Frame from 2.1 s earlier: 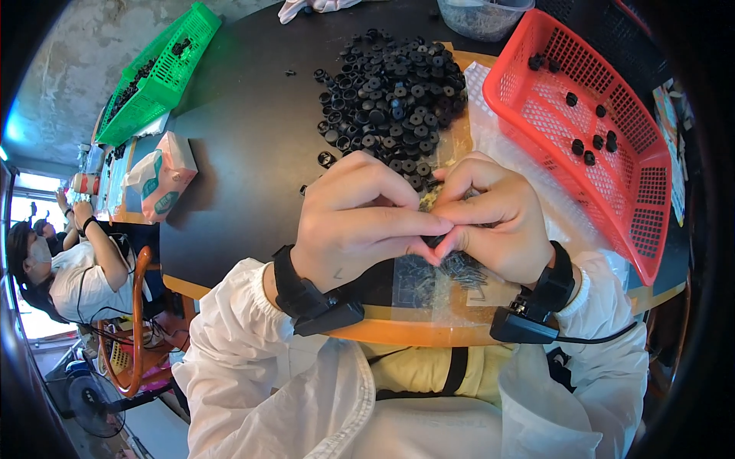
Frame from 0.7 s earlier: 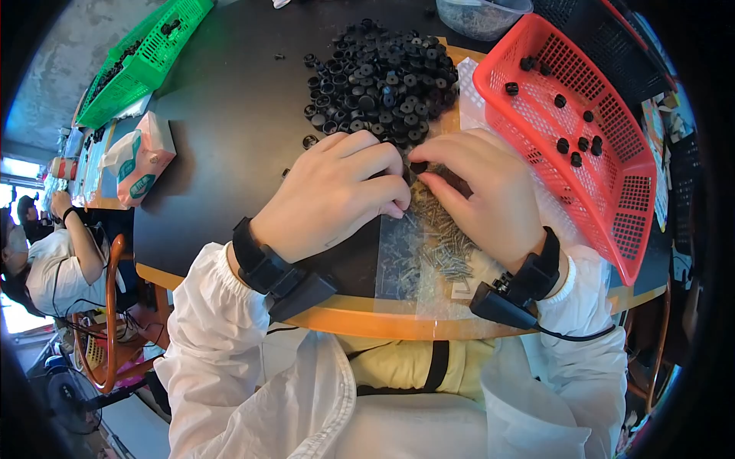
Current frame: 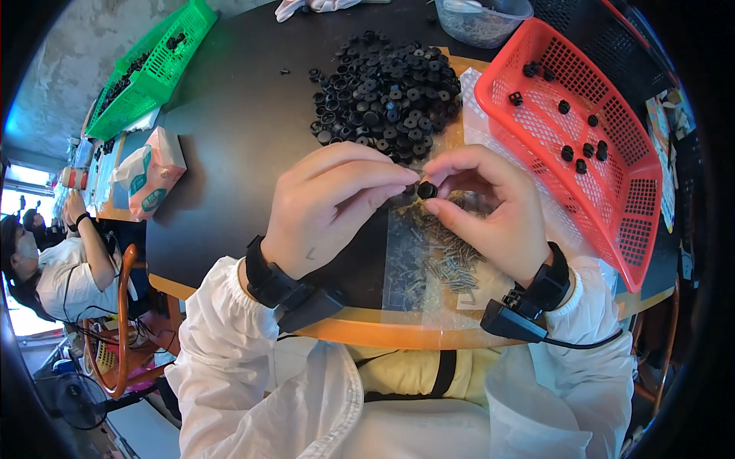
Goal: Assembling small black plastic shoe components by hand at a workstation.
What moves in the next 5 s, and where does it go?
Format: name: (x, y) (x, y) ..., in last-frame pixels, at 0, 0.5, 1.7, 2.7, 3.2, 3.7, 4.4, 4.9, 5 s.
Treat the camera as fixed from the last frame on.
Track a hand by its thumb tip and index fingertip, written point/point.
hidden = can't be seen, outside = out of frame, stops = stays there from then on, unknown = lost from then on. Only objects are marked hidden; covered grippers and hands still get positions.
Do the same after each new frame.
black plastic disc: (427, 190) (418, 201) (419, 207) (436, 191) (439, 184) (434, 190) (420, 214) (415, 219) (418, 221)
small metal pin: (413, 186) (412, 203) (411, 207) (423, 192) (426, 186) (420, 191) hidden hidden hidden
black plastic cap: hidden hidden hidden hidden hidden (368, 193) (395, 215) (398, 218) (400, 218)
left hand: (394, 191)/(405, 174) (402, 215)/(396, 198) (395, 210)/(399, 201) (338, 156)/(350, 146) (353, 212)/(361, 192) (351, 201)/(368, 184) (398, 235)/(396, 195) (401, 239)/(396, 196) (404, 238)/(399, 196)
right hand: (431, 207)/(430, 171) (426, 217)/(426, 187) (426, 219)/(414, 192) (441, 207)/(439, 181) (444, 199)/(442, 171) (439, 207)/(439, 175) (429, 227)/(434, 197) stops

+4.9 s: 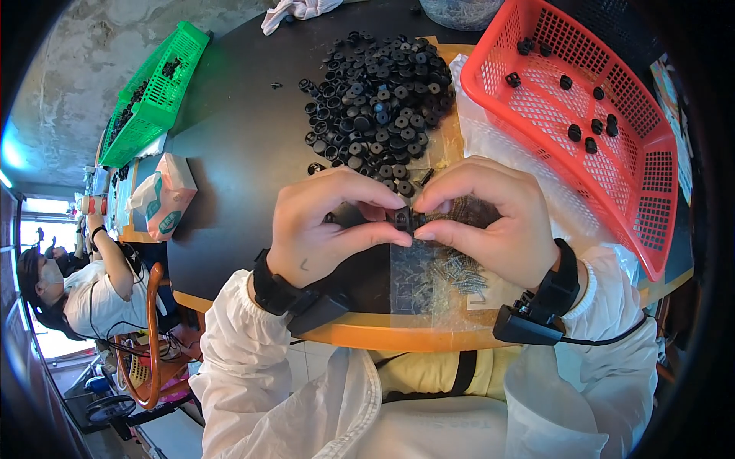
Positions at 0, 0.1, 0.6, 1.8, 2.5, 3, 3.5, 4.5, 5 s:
black plastic disc: (418, 219) (421, 221) (422, 214) (428, 224) (542, 92) (514, 92) (514, 92) hidden hidden
black plastic cap: (402, 219) (404, 220) (406, 209) (419, 226) (536, 81) (511, 88) (511, 88) hidden hidden
black plastic disc: hidden hidden hidden hidden hidden hidden (384, 205) (412, 212) (419, 213)
left hand: (402, 242)/(391, 200) (405, 242)/(394, 200) (409, 231)/(396, 191) (414, 232)/(417, 208) (382, 215)/(370, 172) (361, 207)/(363, 199) (375, 220)/(370, 196) (404, 224)/(405, 203) (412, 236)/(413, 198)
right hand: (426, 233)/(427, 204) (426, 234)/(429, 204) (431, 235)/(421, 203) (430, 237)/(408, 211) (551, 125)/(526, 72) (432, 247)/(427, 225) (432, 233)/(427, 221) (440, 229)/(437, 218) (441, 208)/(425, 180)

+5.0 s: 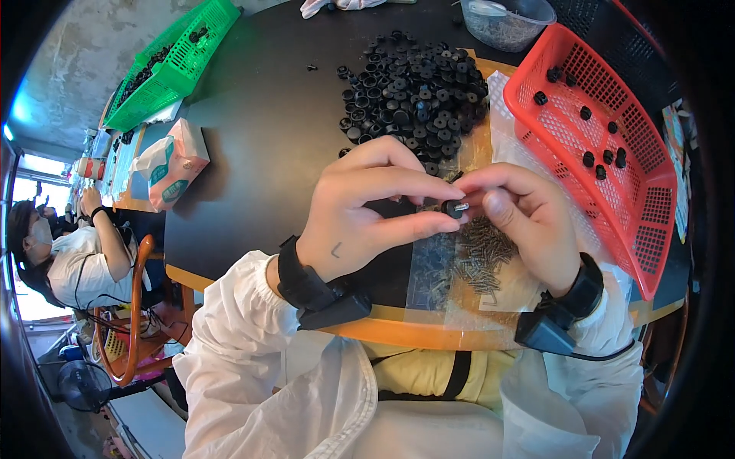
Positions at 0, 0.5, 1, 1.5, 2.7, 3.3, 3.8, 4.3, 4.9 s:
black plastic disc: (452, 209) (483, 206) (473, 227) (466, 224) (462, 195) (463, 194) (470, 201) (471, 195) (468, 213)
small metal pin: (462, 207) (478, 208) (465, 231) (456, 228) (454, 194) hidden hidden hidden hidden
black plastic cap: hidden hidden hidden (393, 177) (443, 191) (447, 193) (452, 197) (454, 193) (460, 211)
left hand: (441, 231)/(449, 193) (390, 193)/(386, 159) (348, 223)/(333, 166) (385, 198)/(389, 162) (438, 212)/(440, 170) (440, 211)/(444, 173) (444, 216)/(447, 176) (451, 206)/(448, 172) (454, 230)/(460, 187)
right hand: (475, 207)/(461, 179) (487, 225)/(469, 184) (477, 242)/(460, 209) (470, 239)/(455, 210) (462, 210)/(463, 185) (461, 212)/(467, 186) (466, 219)/(476, 191) (477, 210)/(477, 168) (473, 215)/(455, 161)

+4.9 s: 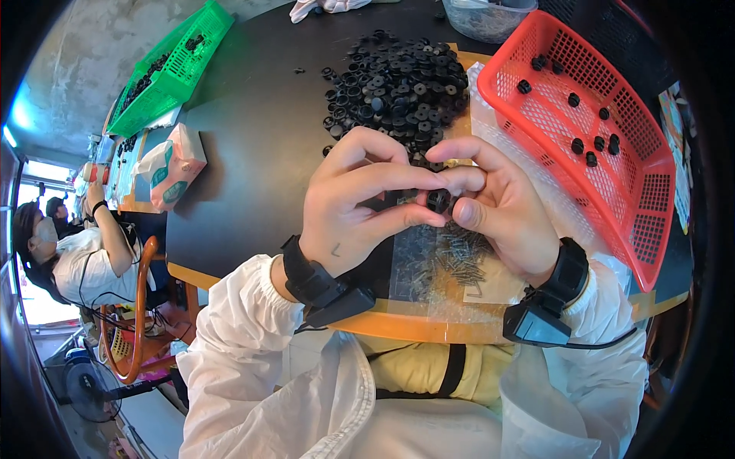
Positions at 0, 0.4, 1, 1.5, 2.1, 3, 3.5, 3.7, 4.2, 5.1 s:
black plastic disc: (444, 202) (445, 217) (452, 238) (447, 235) (442, 229) hidden hidden hidden hidden hidden
black plastic cap: (436, 201) (437, 216) (441, 237) (436, 232) (434, 230) hidden hidden hidden hidden hidden
black plastic disc: hidden hidden hidden hidden hidden (448, 158) (447, 159) (459, 171) (462, 193) (443, 211)
left hand: (433, 221)/(434, 177) (428, 238)/(441, 198) (427, 257)/(446, 219) (421, 249)/(441, 216) (425, 239)/(439, 216) (352, 156)/(367, 150) (428, 210)/(423, 203) (430, 213)/(430, 201) (420, 200)/(431, 178) (417, 225)/(430, 211)
right hand: (448, 204)/(430, 152) (449, 219)/(436, 176) (453, 248)/(433, 202) (451, 240)/(432, 197) (443, 225)/(429, 195) (460, 172)/(449, 150) (456, 172)/(447, 148) (467, 183)/(458, 158) (458, 211)/(452, 177) (447, 228)/(434, 195)

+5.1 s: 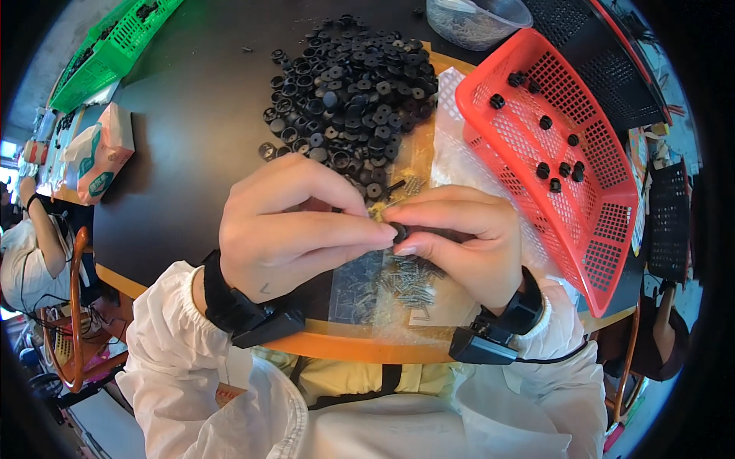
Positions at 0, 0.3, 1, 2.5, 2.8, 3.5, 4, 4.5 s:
black plastic disc: (397, 233) (402, 265) (423, 214) (394, 222) (398, 224) (407, 232) (410, 231) (410, 225)
small metal pin: hidden hidden (411, 212) (386, 222) hidden hidden hidden hidden
black plastic cap: hidden hidden (341, 190) (376, 223) (382, 225) (391, 229) (396, 224) (394, 222)
left hand: (366, 246)/(385, 236) (375, 279)/(386, 269) (334, 210)/(326, 173) (371, 251)/(373, 200) (375, 257)/(375, 205) (384, 266)/(389, 204) (380, 248)/(396, 201) (380, 245)/(391, 198)
right hand: (400, 250)/(390, 214) (399, 275)/(401, 252) (418, 235)/(426, 199) (395, 241)/(400, 207) (396, 244)/(401, 210) (397, 253)/(413, 222) (400, 253)/(417, 219) (402, 249)/(415, 213)

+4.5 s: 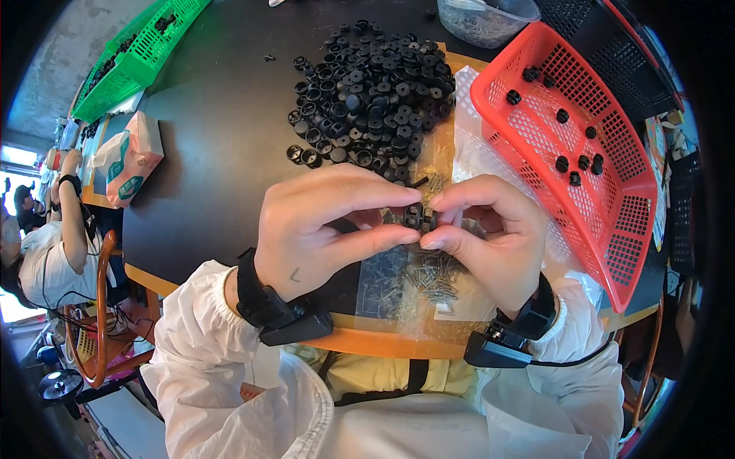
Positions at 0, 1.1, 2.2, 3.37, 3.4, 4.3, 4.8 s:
black plastic disc: (428, 219) (427, 250) (426, 264) hidden hidden hidden hidden
black plastic cap: (413, 217) (417, 249) (420, 266) hidden hidden hidden hidden
small metal pin: hidden hidden hidden (410, 239) (410, 238) (383, 166) (399, 192)
left hand: (401, 240)/(410, 194) (397, 267)/(421, 231) (404, 266)/(412, 253) (394, 244)/(401, 229) (394, 244)/(401, 228) (368, 181)/(362, 165) (381, 202)/(379, 189)
right hand: (422, 243)/(432, 208) (429, 255)/(415, 207) (433, 259)/(411, 233) (428, 192)/(419, 171) (427, 191)/(419, 170) (421, 195)/(416, 170) (416, 213)/(410, 177)

